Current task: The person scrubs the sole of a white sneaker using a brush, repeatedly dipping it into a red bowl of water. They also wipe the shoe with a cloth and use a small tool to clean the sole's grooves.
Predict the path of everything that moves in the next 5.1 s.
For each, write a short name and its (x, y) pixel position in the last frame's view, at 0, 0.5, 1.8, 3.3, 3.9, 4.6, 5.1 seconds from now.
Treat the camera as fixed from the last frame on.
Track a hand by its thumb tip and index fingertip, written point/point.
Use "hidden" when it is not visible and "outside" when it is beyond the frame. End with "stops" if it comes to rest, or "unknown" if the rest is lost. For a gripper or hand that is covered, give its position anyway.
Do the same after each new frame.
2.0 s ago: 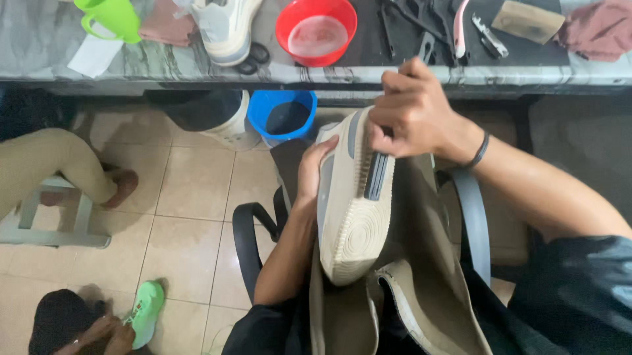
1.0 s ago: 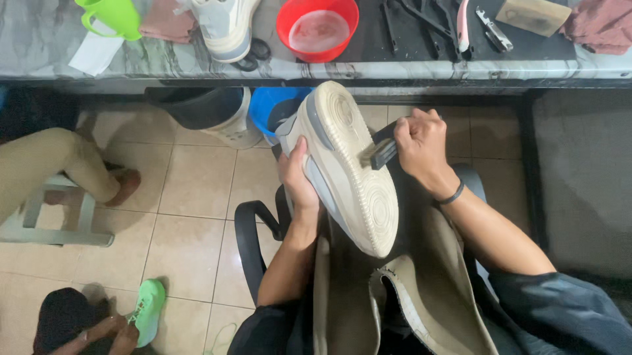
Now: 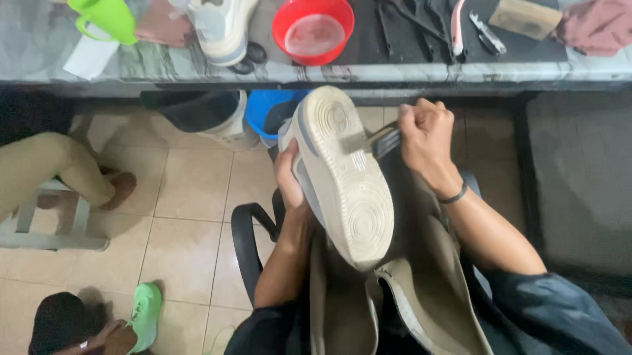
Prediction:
white sneaker with grey trim: (339, 177) (335, 176) (317, 176) (340, 179) (349, 181) (352, 180) (341, 169)
long black scrub brush: (391, 140) (392, 123) (358, 29) stops
crumpled pink cloth: (596, 27) (596, 27) (571, 23) (361, 128) (366, 90) (483, 63) (577, 10)
left hand: (293, 143)/(305, 142) (287, 147)/(305, 130) (273, 153)/(288, 151) (317, 130)/(313, 117) (318, 142)/(322, 133) (311, 148)/(328, 127) (303, 142)/(316, 129)
right hand: (405, 115)/(417, 143) (407, 105)/(416, 134) (585, 5)/outside (370, 169)/(362, 128) (378, 97)/(384, 109) (528, 34)/(511, 43) outside

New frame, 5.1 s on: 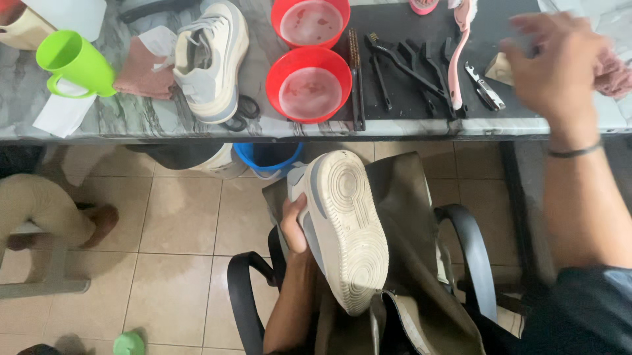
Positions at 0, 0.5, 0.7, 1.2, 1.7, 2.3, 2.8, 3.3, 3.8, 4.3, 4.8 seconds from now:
white sneaker with grey trim: (344, 229) (327, 230) (319, 231) (327, 240) (357, 263) (362, 269) (356, 259) (352, 251) (348, 253) (349, 253) (355, 249)
small black detail brush: (405, 67) (349, 14) (328, 32) (334, 77) (428, 191) (390, 194) (391, 216) (378, 229) (392, 211) (392, 204) (379, 227)
left hand: (304, 202)/(315, 184) (285, 207)/(295, 191) (279, 209)/(287, 190) (277, 215)/(295, 195) (312, 222)/(331, 210) (325, 221)/(346, 211) (317, 226)/(321, 203) (314, 227)/(315, 201) (309, 228)/(308, 200) (310, 228)/(309, 200) (311, 223)/(312, 199)
right hand: (511, 48)/(518, 31) (381, 22)/(365, 15) (354, 37)/(332, 22) (372, 79)/(355, 76) (427, 188)/(435, 184) (383, 202)/(397, 187) (388, 213)/(398, 207) (382, 220)/(391, 214) (388, 206)/(400, 203) (385, 202)/(397, 200) (374, 223)/(383, 217)

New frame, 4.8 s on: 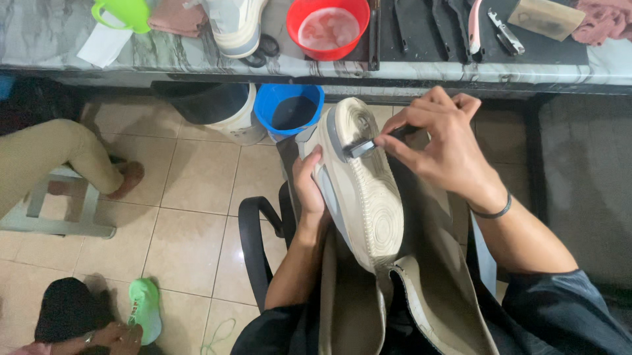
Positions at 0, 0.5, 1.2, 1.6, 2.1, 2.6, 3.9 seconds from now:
small black detail brush: (380, 140) (380, 140) (376, 147) (395, 122) (371, 159) (378, 155) (408, 120)
left hand: (318, 154)/(322, 136) (318, 154)/(331, 144) (316, 153)/(330, 143) (313, 153)/(330, 143) (313, 155)/(328, 146) (311, 154)/(322, 146) (306, 151)/(342, 133)
right hand: (377, 146)/(387, 142) (380, 143)/(392, 140) (376, 151)/(384, 147) (391, 132)/(404, 131) (371, 167)/(379, 161) (382, 158)/(392, 153) (402, 110)/(420, 113)

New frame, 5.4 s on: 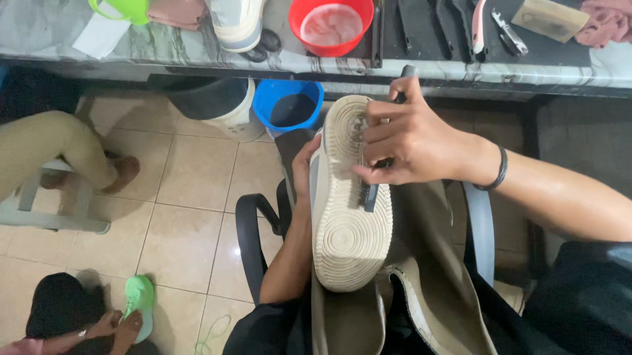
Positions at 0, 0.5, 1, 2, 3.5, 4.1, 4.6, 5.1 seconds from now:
white sneaker with grey trim: (351, 193) (353, 194) (350, 191) (355, 188) (355, 185) (338, 168) (342, 169) (343, 182)
small black detail brush: (378, 176) (396, 121) (383, 169) (389, 148) (395, 131) (394, 128) (376, 145) (398, 119)
left hand: (323, 143)/(352, 132) (325, 146)/(351, 136) (320, 140)/(347, 128) (318, 147)/(345, 130) (310, 146)/(320, 143) (310, 145)/(299, 139) (306, 149)/(302, 134) (305, 146)/(312, 142)
right hand: (354, 168)/(381, 167) (368, 123)/(401, 124) (363, 159)/(395, 160) (372, 129)/(400, 139) (394, 105)/(411, 125) (385, 124)/(403, 134) (369, 148)/(381, 146) (398, 121)/(412, 117)

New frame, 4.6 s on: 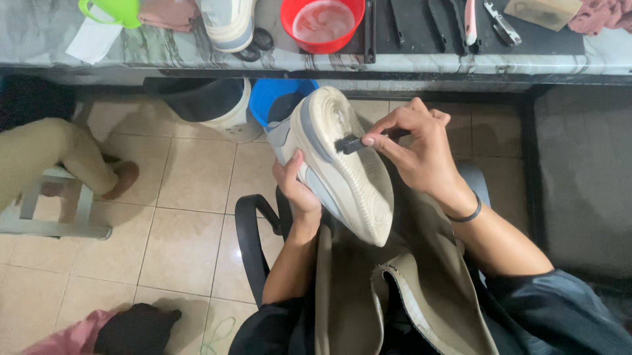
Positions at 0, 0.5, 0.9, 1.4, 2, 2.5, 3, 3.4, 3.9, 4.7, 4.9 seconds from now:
white sneaker with grey trim: (338, 165) (339, 178) (352, 198) (354, 198) (355, 198) (356, 201) (351, 199) (348, 191) (334, 189) (345, 190) (348, 193)
small black detail brush: (370, 139) (391, 113) (367, 129) (366, 101) (369, 102) (366, 110) (350, 174) hidden hidden (403, 68) (407, 106)
left hand: (301, 146)/(296, 131) (300, 143)/(308, 139) (328, 146)/(337, 151) (331, 147)/(348, 145) (335, 146)/(363, 142) (332, 147)/(347, 147) (327, 145)/(349, 141) (316, 141)/(335, 139) (299, 153)/(311, 149) (310, 156)/(321, 145) (317, 157)/(327, 147)
right hand: (363, 142)/(375, 140) (392, 114)/(406, 109) (362, 138)/(379, 114) (361, 128)/(370, 106) (365, 126)/(373, 104) (361, 142)/(369, 125) (352, 181)/(354, 165) outside unknown

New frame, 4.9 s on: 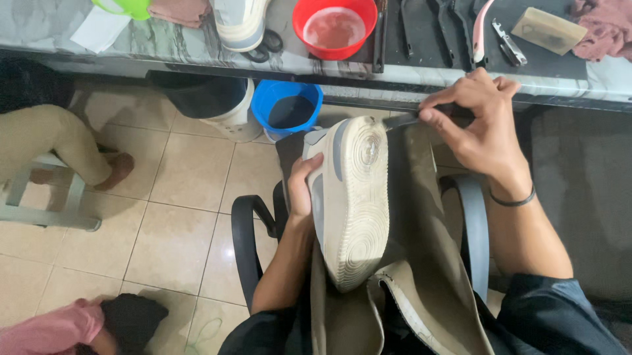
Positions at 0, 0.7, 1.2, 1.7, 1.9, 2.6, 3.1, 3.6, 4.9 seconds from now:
white sneaker with grey trim: (350, 200) (355, 210) (356, 207) (355, 205) (352, 206) (350, 197) (342, 195) (339, 207) (351, 207)
small black detail brush: (415, 117) (393, 131) (402, 111) (391, 132) (410, 112) (406, 122) (392, 132) (412, 120) (394, 126)
left hand: (321, 163)/(331, 153) (328, 165)/(340, 158) (329, 164)/(340, 158) (329, 164)/(340, 153) (330, 164)/(342, 155) (325, 149)/(322, 152) (311, 163)/(315, 151) (291, 168)/(307, 150) (318, 166)/(342, 149)
right hand: (418, 121)/(422, 120) (396, 130)/(394, 126) (394, 127)/(394, 119) (389, 145)/(388, 138) (405, 120)/(406, 114) (404, 128)/(408, 126) (389, 134)/(391, 134) (410, 122)/(412, 123) (378, 112)/(408, 123)

